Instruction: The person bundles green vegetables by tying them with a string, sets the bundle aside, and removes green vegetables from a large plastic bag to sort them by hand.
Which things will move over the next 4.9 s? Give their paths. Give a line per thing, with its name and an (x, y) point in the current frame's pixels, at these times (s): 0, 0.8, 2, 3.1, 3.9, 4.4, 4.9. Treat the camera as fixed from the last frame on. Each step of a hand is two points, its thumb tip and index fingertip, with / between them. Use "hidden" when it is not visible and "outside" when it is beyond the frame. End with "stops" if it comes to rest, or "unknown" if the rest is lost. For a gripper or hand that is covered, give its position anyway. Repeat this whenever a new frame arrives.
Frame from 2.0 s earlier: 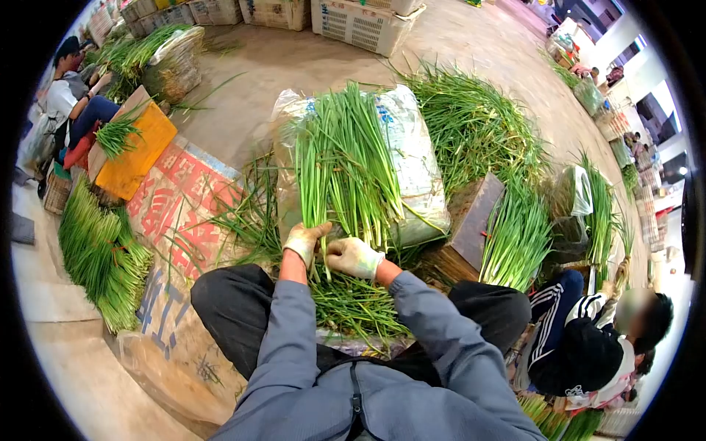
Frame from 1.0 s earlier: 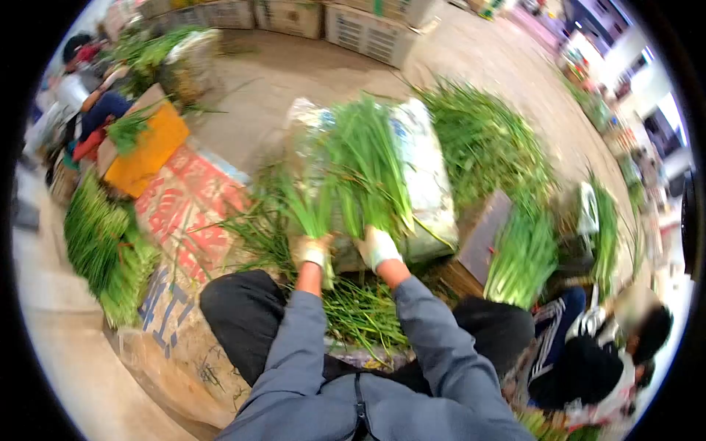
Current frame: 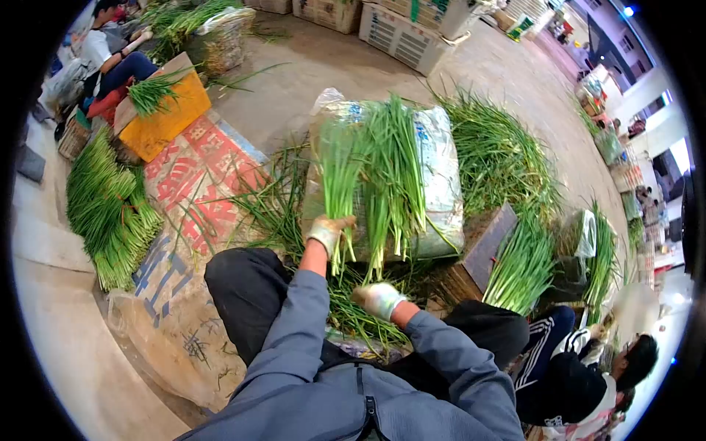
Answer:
handful of green garlic stalks: (340, 187) (328, 197) (359, 192) (357, 195) (352, 190) stops
left hand: (353, 218)/(347, 222) (345, 219)/(343, 213) (361, 233)/(346, 229) (365, 232)/(362, 232) (353, 224)/(356, 224) (356, 221)/(349, 217) (355, 220)/(358, 222)
right hand: (357, 301)/(357, 299) (373, 328)/(373, 322) (477, 237)/(464, 238) (421, 254)/(415, 255) (361, 302)/(361, 299) (378, 304)/(387, 301) (472, 253)/(468, 248)

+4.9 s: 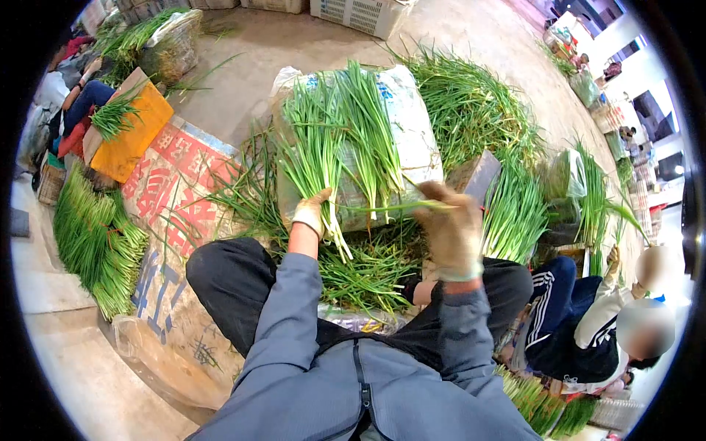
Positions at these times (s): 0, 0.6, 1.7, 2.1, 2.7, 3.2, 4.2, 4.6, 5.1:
handful of green garlic stalks: (317, 162) (317, 160) (314, 167) (317, 172) (319, 175) (324, 160) (291, 104) (302, 183) (344, 156)
left hand: (328, 190)/(332, 191) (318, 192)/(332, 181) (327, 205)/(330, 195) (334, 205)/(339, 198) (333, 212)/(342, 207) (346, 220)/(341, 200) (299, 185)/(303, 152) (336, 214)/(327, 186) (358, 243)/(355, 219)
right hand: (449, 199)/(444, 195) (339, 252)/(339, 250) (468, 219)/(457, 220) (394, 249)/(410, 223) (342, 240)/(347, 238) (345, 198)/(351, 184) (383, 270)/(370, 243) (375, 255)/(370, 225) (404, 187)/(402, 181)

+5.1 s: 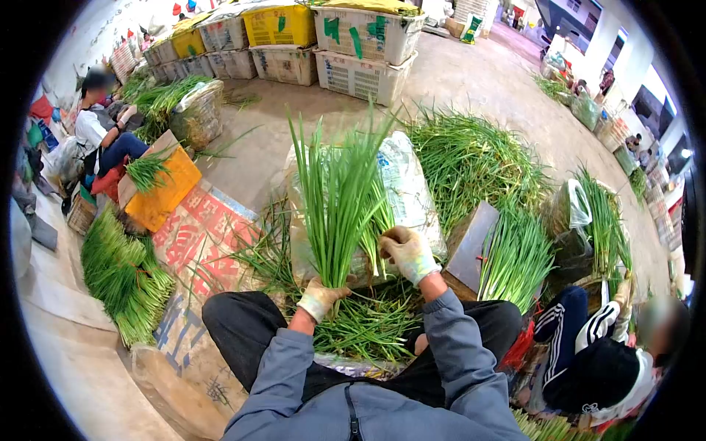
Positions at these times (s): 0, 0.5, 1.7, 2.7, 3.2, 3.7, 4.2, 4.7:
handful of green garlic stalks: (335, 220) (356, 220) (261, 228) (447, 190) (467, 222) (489, 219) (561, 245) (535, 280)
left hand: (349, 293)/(347, 273) (345, 292)/(348, 274) (299, 261)/(295, 243) (353, 280)/(351, 264) (398, 267)/(407, 266) (386, 272)/(381, 274) (384, 285)/(373, 263) (412, 262)/(400, 236)
right hand: (382, 243)/(383, 238) (400, 210)/(400, 199) (384, 364)/(366, 349) (425, 214)/(427, 209) (446, 243)/(445, 237) (469, 240)/(467, 234) (556, 241)/(559, 240) (522, 277)/(540, 275)

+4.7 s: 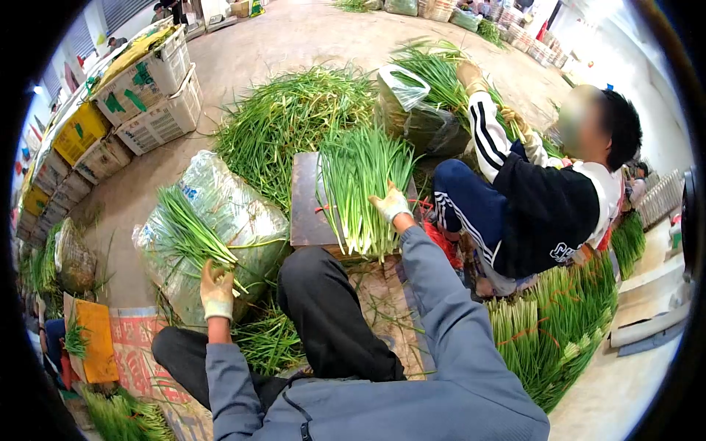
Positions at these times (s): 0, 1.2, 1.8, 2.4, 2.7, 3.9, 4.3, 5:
left hand: (230, 275)/(210, 260) (342, 210)/(327, 211) (340, 209)/(328, 217) (364, 203)/(341, 206) (362, 212)/(340, 206) (378, 218)/(344, 202) (373, 218)/(344, 203) (380, 209)/(337, 195)
right hand: (368, 199)/(393, 181) (410, 239)/(411, 233) (409, 300)/(401, 293) (387, 207)/(396, 201) (392, 224)/(393, 218) (384, 222)/(384, 224) (403, 274)/(406, 270) (382, 217)/(381, 206)

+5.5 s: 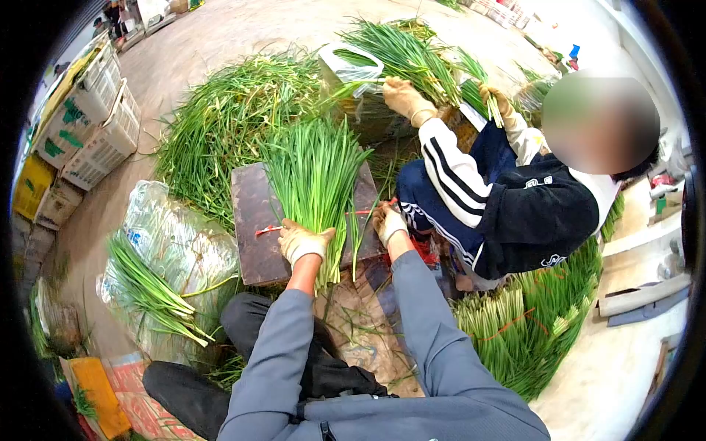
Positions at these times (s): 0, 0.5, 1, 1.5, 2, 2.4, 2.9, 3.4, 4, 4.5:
red tying string: (362, 213) (361, 226) (361, 223) (364, 229) (289, 222) stops
left hand: (331, 233)/(280, 220) (265, 226)/(270, 233) (273, 221)/(272, 220) (274, 228)/(274, 230) (286, 223)/(288, 222) (287, 224)/(288, 221) (289, 226)/(290, 223) stops
right hand: (383, 201)/(380, 203) (382, 227)/(377, 225) (374, 225)/(369, 222) (384, 228)/(380, 227) (287, 225)/(293, 223) (287, 226)/(296, 226) (288, 227)/(296, 226) (288, 228)/(297, 228) (288, 222)/(288, 217) (287, 225)/(287, 219)

